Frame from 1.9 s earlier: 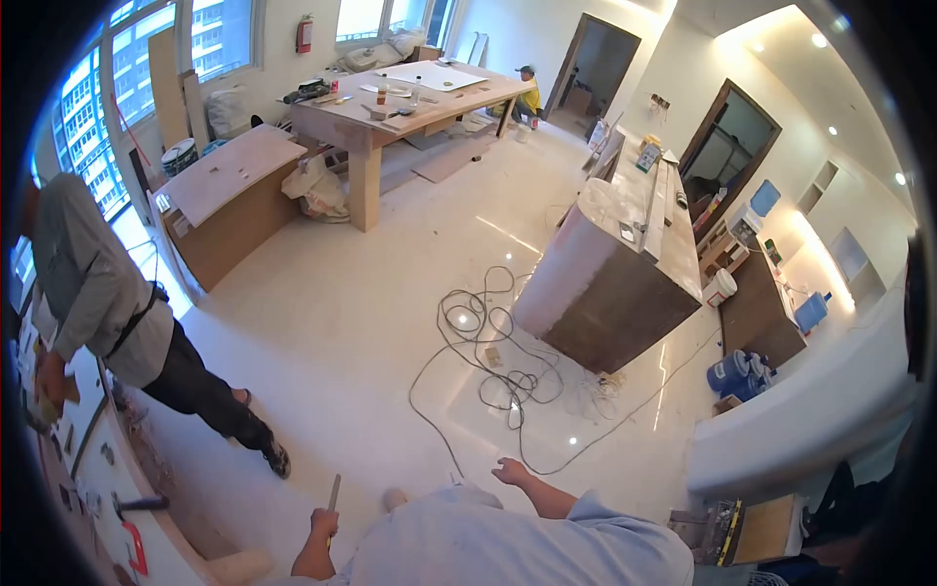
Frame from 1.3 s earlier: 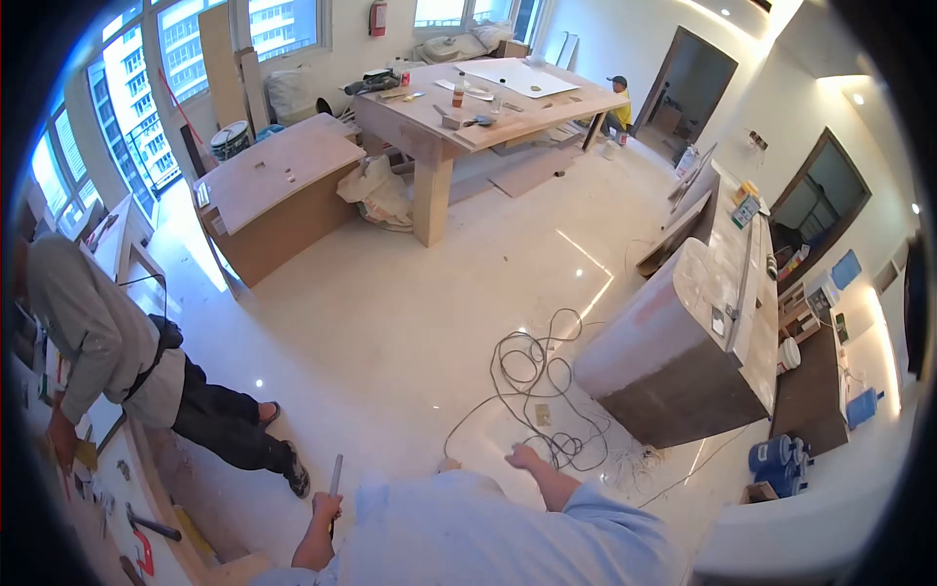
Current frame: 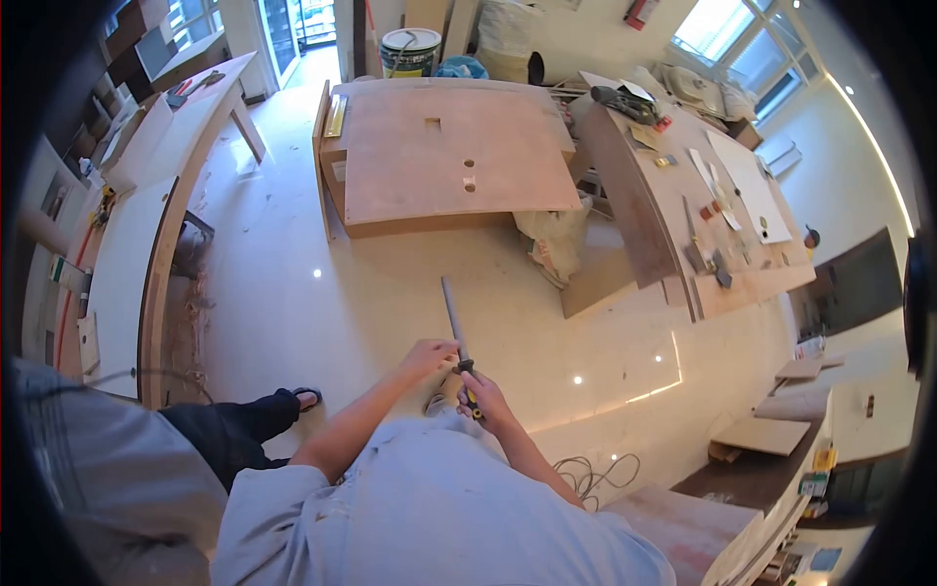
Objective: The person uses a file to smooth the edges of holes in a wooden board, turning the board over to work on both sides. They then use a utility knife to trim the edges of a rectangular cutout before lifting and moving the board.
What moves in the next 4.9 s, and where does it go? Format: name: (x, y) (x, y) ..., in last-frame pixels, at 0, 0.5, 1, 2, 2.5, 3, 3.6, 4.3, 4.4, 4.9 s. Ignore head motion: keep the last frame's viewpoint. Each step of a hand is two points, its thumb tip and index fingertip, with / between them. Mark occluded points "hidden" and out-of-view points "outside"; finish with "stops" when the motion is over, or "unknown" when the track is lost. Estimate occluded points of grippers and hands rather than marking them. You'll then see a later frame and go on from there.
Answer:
metal file with black and yellow handle: (461, 347) (504, 213) (496, 172) (465, 162) (465, 175) (479, 156) (481, 170) (483, 164) (483, 166) (463, 156)
left hand: (454, 343)/(457, 352) (400, 253)/(388, 244) (437, 152)/(427, 130) (437, 153)/(428, 131) unknown
right hand: (466, 374)/(453, 376) (516, 241)/(518, 226) (519, 178)/(505, 170) (472, 162)/(469, 164) (466, 174)/(468, 181) (494, 151)/(484, 154) (498, 165)/(487, 169) (501, 161)/(495, 163) (502, 163)/(496, 165) (469, 152)/(468, 154)

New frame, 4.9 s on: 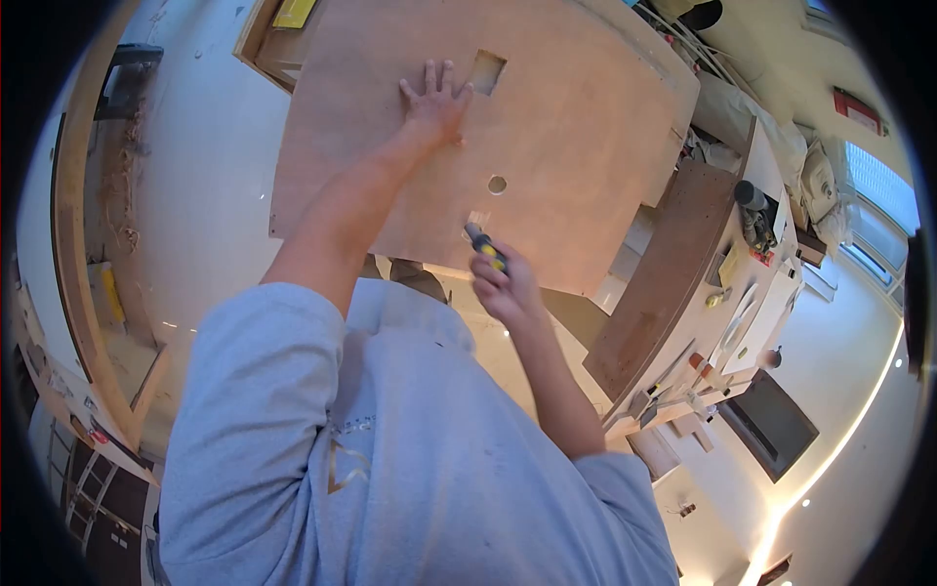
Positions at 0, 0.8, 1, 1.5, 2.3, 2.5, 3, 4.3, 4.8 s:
metal file with black and yellow handle: (480, 242) (462, 243) (490, 282) (495, 263) (487, 279) (470, 252) (499, 247) (478, 248) (483, 233)
right hand: (495, 239)/(489, 249) (449, 258)/(451, 253) (508, 328)/(502, 288) (515, 296)/(508, 265) (493, 303)/(486, 294) (469, 280)/(469, 266) (523, 266)/(505, 242) (495, 275)/(487, 257) (502, 226)/(494, 234)

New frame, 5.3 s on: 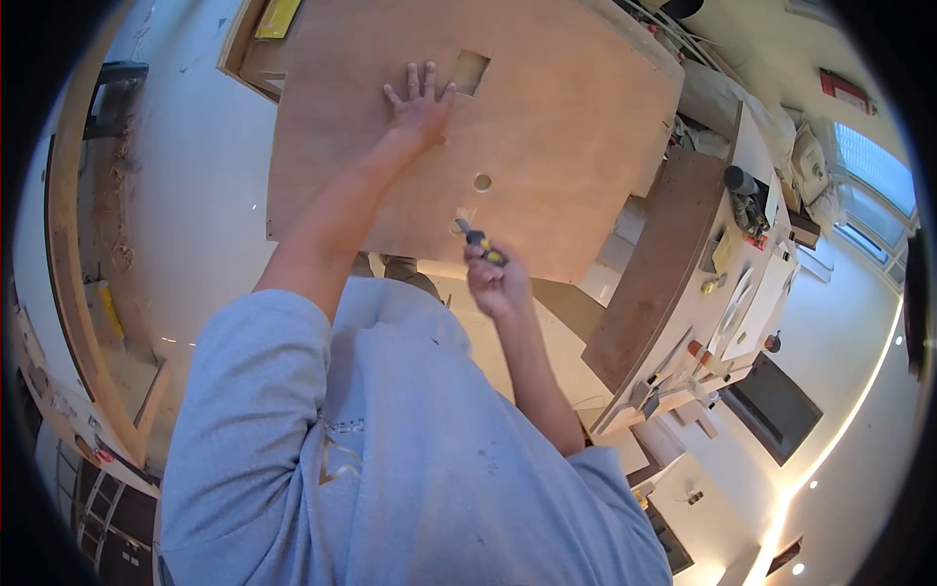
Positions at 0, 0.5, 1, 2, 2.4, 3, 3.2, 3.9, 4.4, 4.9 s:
metal file with black and yellow handle: (476, 239) (497, 250) (503, 231) (498, 219) (479, 220) (471, 240) (488, 228) (476, 234) (460, 239) (467, 231)
left hand: (441, 140)/(451, 84) (482, 88)/(477, 47) unknown
right hand: (494, 243)/(474, 239) (532, 274)/(503, 264) (540, 248)/(526, 245) (538, 226)/(530, 226) (495, 228)/(486, 231) (482, 272)/(480, 254) (512, 260)/(498, 238) (499, 250)/(486, 240) (464, 265)/(467, 239) (474, 244)/(464, 237)

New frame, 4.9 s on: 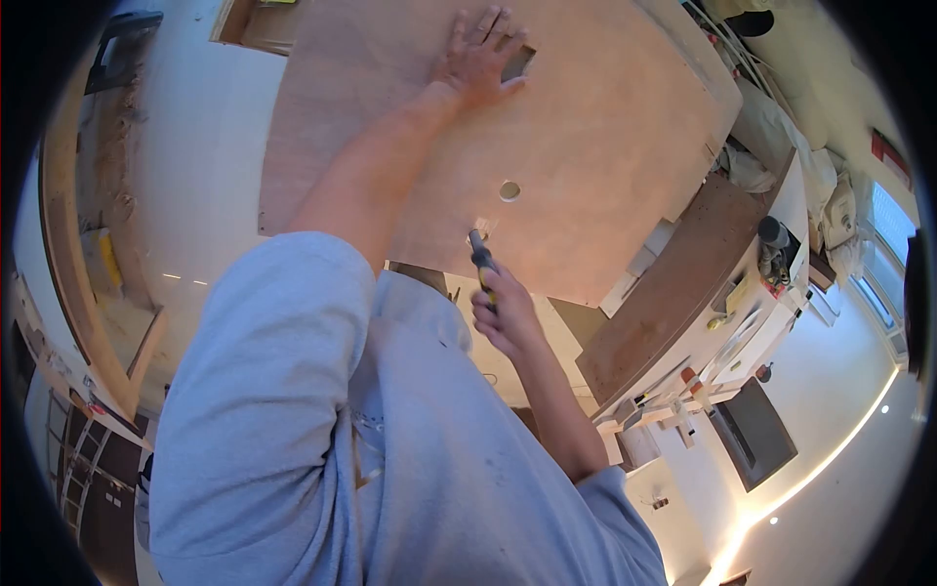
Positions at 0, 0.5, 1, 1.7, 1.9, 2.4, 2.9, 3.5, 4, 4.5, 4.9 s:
metal file with black and yellow handle: (480, 255) (478, 281) (554, 270) (573, 230) (572, 225) (514, 222) (514, 232) (524, 198) (507, 194) (548, 227) (552, 183)
right hand: (486, 273)/(477, 260) (473, 321)/(486, 287) (593, 317)/(591, 286) (621, 284)/(612, 249) (611, 261)/(600, 229) (516, 247)/(525, 216) (517, 261)/(520, 238) (547, 196)/(536, 200) (509, 198)/(502, 200) (584, 272)/(566, 240) (579, 200)/(592, 180)

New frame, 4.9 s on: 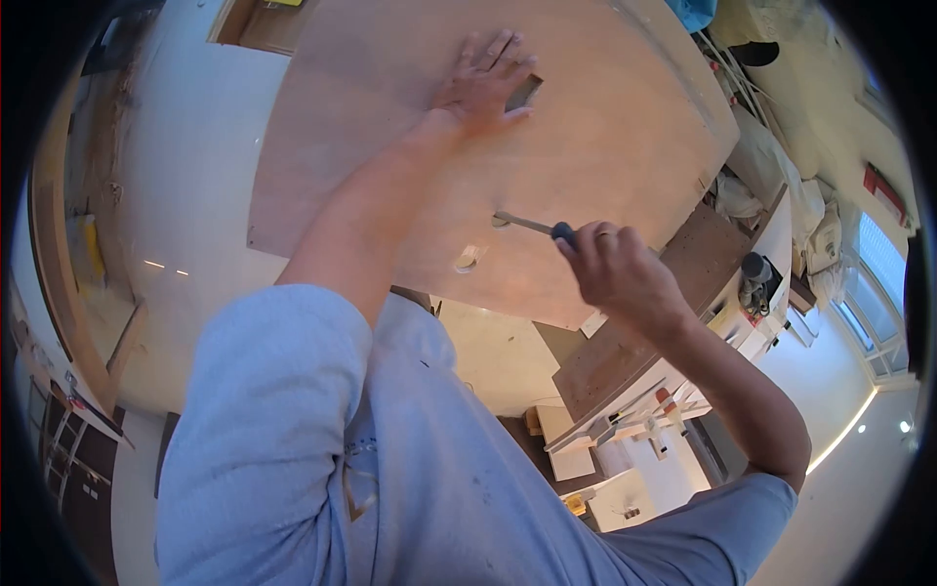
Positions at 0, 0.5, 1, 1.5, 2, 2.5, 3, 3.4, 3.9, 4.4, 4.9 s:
metal file with black and yellow handle: (549, 230) (559, 236) (549, 240) (525, 244) (511, 232) (517, 252) (503, 246) (497, 235) (507, 227) (513, 254) (507, 266)
right hand: (574, 250)/(589, 231) (602, 267)/(576, 242) (575, 270)/(559, 247) (555, 274)/(538, 250) (539, 249)/(525, 231) (535, 288)/(525, 249) (506, 286)/(517, 243) (489, 271)/(500, 236) (504, 236)/(508, 240) (512, 272)/(516, 273) (507, 308)/(521, 262)

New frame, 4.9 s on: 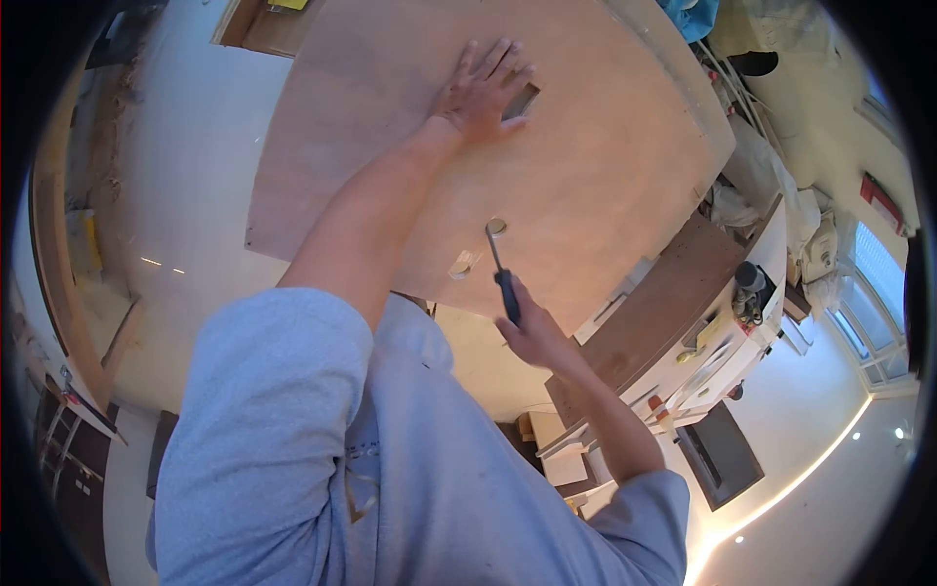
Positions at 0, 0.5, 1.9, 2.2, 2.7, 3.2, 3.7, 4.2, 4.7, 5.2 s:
metal file with black and yellow handle: (501, 272) (534, 242) (526, 252) (506, 241) (515, 267) (506, 237) (537, 247) (506, 255) (497, 244) (515, 236)
right hand: (501, 314)/(515, 269) (563, 267)/(547, 244) (556, 289)/(549, 254) (522, 263)/(524, 253) (536, 281)/(515, 279) (505, 240)/(502, 244) (571, 258)/(560, 260) (496, 266)/(498, 264) (486, 270)/(485, 245) (530, 261)/(516, 231)

